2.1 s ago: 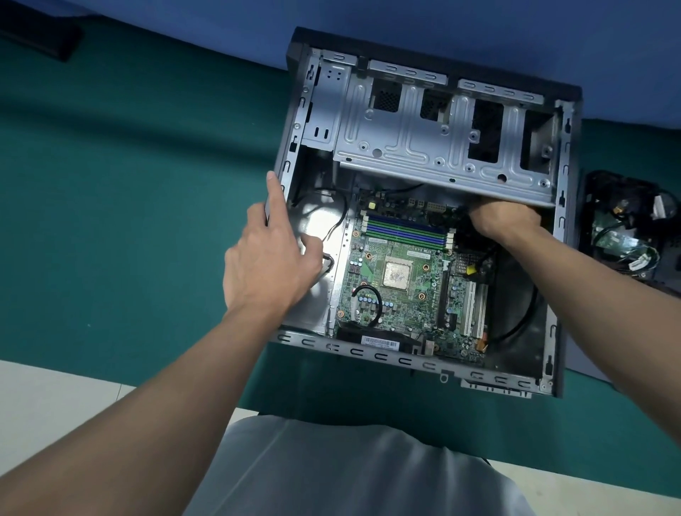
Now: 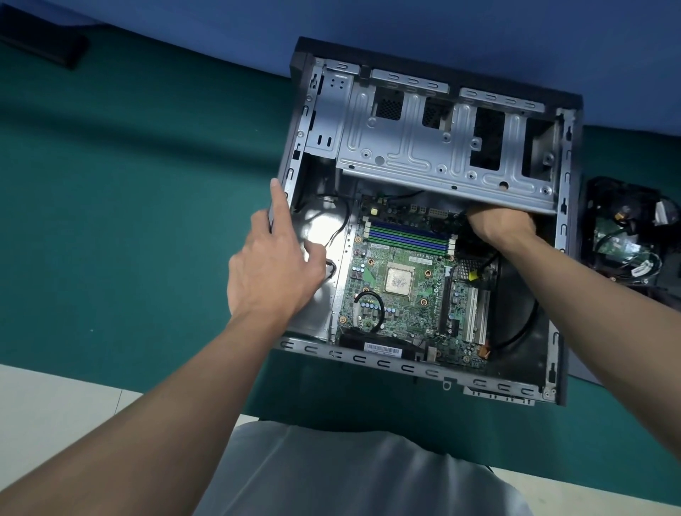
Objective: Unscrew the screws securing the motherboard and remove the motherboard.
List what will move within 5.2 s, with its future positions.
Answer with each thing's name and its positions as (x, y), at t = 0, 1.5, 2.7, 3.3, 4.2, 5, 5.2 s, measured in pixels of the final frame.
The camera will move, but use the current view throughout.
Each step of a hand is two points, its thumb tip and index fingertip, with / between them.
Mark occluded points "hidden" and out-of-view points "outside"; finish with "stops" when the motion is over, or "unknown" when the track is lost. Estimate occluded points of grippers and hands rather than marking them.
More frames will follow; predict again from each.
small silver screwdriver: hidden hidden hidden hidden (472, 234) (526, 304) (550, 318)
left hand: (309, 238)/(270, 179) (309, 239)/(271, 180) (310, 238)/(270, 181) (306, 238)/(269, 180) (311, 237)/(273, 177) (478, 265)/(485, 272) (509, 277)/(512, 272)
right hand: (478, 209)/(483, 213) (482, 209)/(491, 225) (480, 212)/(491, 222) (478, 204)/(493, 216) (476, 235)/(484, 230) (523, 302)/(534, 285) (554, 318)/(559, 303)

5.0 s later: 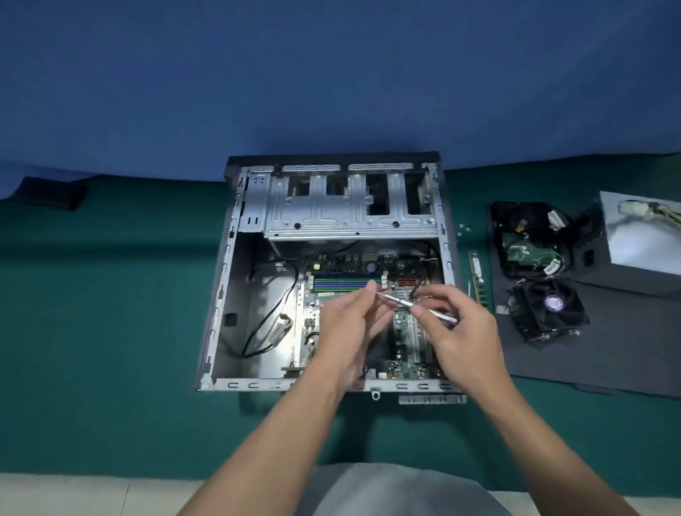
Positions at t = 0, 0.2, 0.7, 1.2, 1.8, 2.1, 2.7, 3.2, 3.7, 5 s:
small silver screwdriver: (418, 309) (441, 316) (524, 327) (475, 305) (491, 258) (444, 251) (344, 262) (316, 272) (307, 273) (309, 270)
left hand: (377, 286)/(387, 291) (403, 290)/(408, 286) (518, 326)/(514, 298) (465, 330)/(439, 311) (437, 327)/(418, 329) (329, 314)/(308, 279) (243, 304)/(217, 255) (250, 304)/(215, 257) stops
right hand: (412, 307)/(413, 291) (440, 314)/(438, 301) (520, 315)/(506, 310) (472, 308)/(466, 308) (495, 264)/(486, 267) (426, 245)/(428, 246) (332, 259)/(335, 264) (305, 273)/(308, 275) (303, 275)/(304, 278) (317, 276)/(317, 280)

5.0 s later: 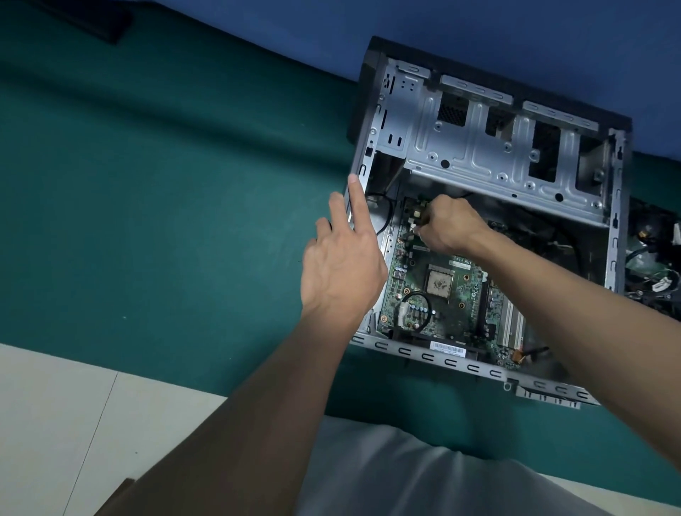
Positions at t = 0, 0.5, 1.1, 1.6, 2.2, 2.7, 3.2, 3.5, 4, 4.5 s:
small silver screwdriver: (421, 218) hidden hidden hidden (410, 217) (410, 226) (409, 222) (413, 220) (411, 224) (410, 218)
right hand: (427, 228)/(431, 233) (422, 223)/(427, 225) (414, 220)/(424, 227) (411, 216)/(426, 240) (428, 225)/(422, 223) (421, 227)/(416, 223) (408, 223)/(418, 227) (429, 226)/(424, 232) (420, 227)/(412, 230) (404, 210)/(428, 223)

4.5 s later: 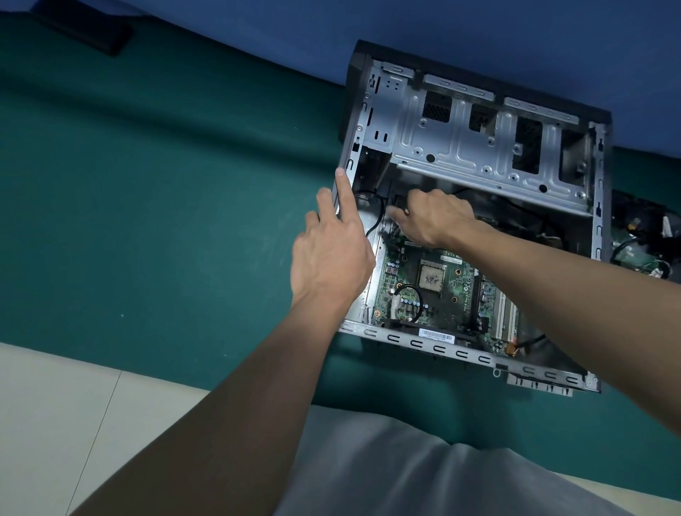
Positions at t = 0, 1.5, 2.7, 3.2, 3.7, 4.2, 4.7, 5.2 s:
small silver screwdriver: (400, 213) (405, 213) (413, 213) (441, 212) (475, 209) (517, 206) (586, 307) (582, 290)
left hand: (355, 237)/(333, 168) (355, 237)/(332, 169) (356, 236)/(333, 168) (354, 239)/(332, 169) (353, 238)/(332, 170) (352, 241)/(336, 180) (484, 296)/(463, 296) (477, 299)/(458, 293)
right hand: (393, 205)/(417, 218) (410, 216)/(412, 218) (406, 221)/(405, 224) (399, 234)/(405, 238) (398, 225)/(394, 228) (501, 208)/(505, 211) (567, 308)/(585, 325) (580, 280)/(571, 295)

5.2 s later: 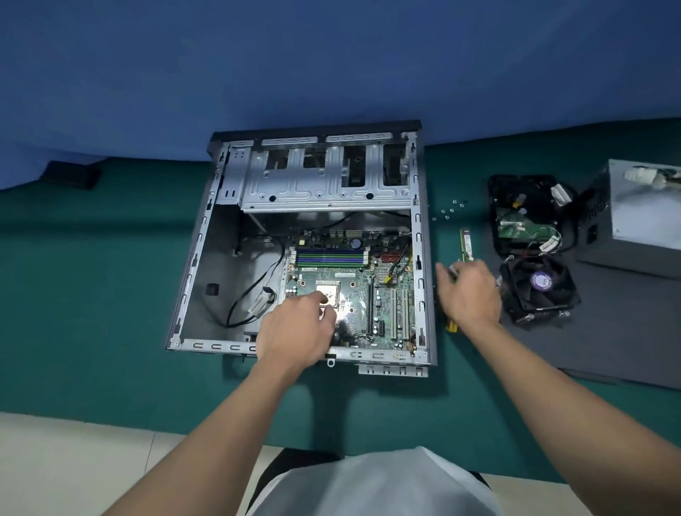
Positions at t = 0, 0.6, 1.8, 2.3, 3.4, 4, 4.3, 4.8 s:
small silver screwdriver: (452, 273) (371, 250) (373, 252) (372, 256) (358, 249) hidden hidden hidden
left hand: (326, 302)/(324, 302) (325, 297)/(320, 309) (325, 298)/(317, 316) stops
right hand: (444, 265)/(448, 281) (376, 246)/(378, 251) (385, 243)/(381, 246) (383, 241)/(380, 243) (361, 249)/(377, 256) (374, 248)/(374, 251) (356, 244)/(373, 248) (375, 247)/(377, 250)

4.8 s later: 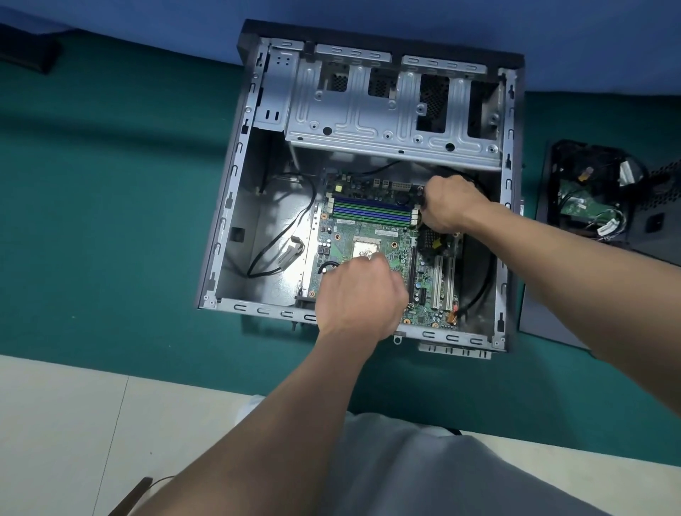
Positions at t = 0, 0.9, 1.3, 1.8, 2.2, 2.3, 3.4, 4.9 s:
small silver screwdriver: hidden (426, 199) (423, 202) hidden hidden hidden hidden (388, 234)
right hand: (434, 208)/(439, 213) (431, 211)/(430, 211) (427, 214)/(430, 217) (416, 199)/(435, 208) (419, 205)/(435, 208) (429, 206)/(437, 209) (427, 206)/(435, 217) (403, 236)/(398, 239)

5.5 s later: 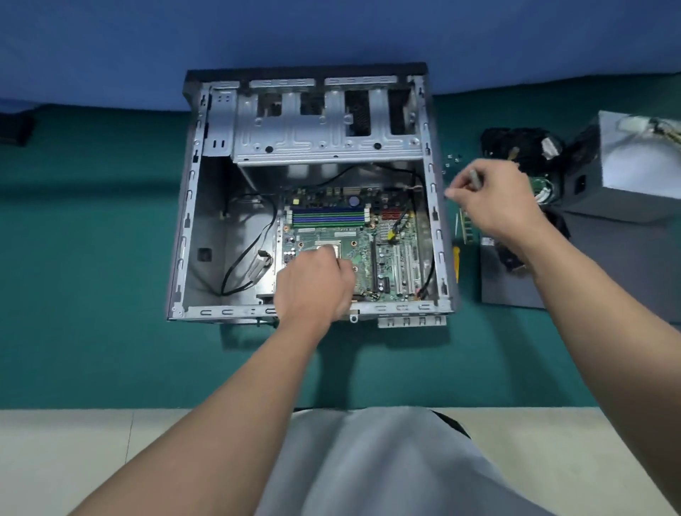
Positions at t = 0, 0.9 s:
small silver screwdriver: (475, 180) (453, 245)
right hand: (445, 189)/(452, 193) (448, 235)/(450, 243)

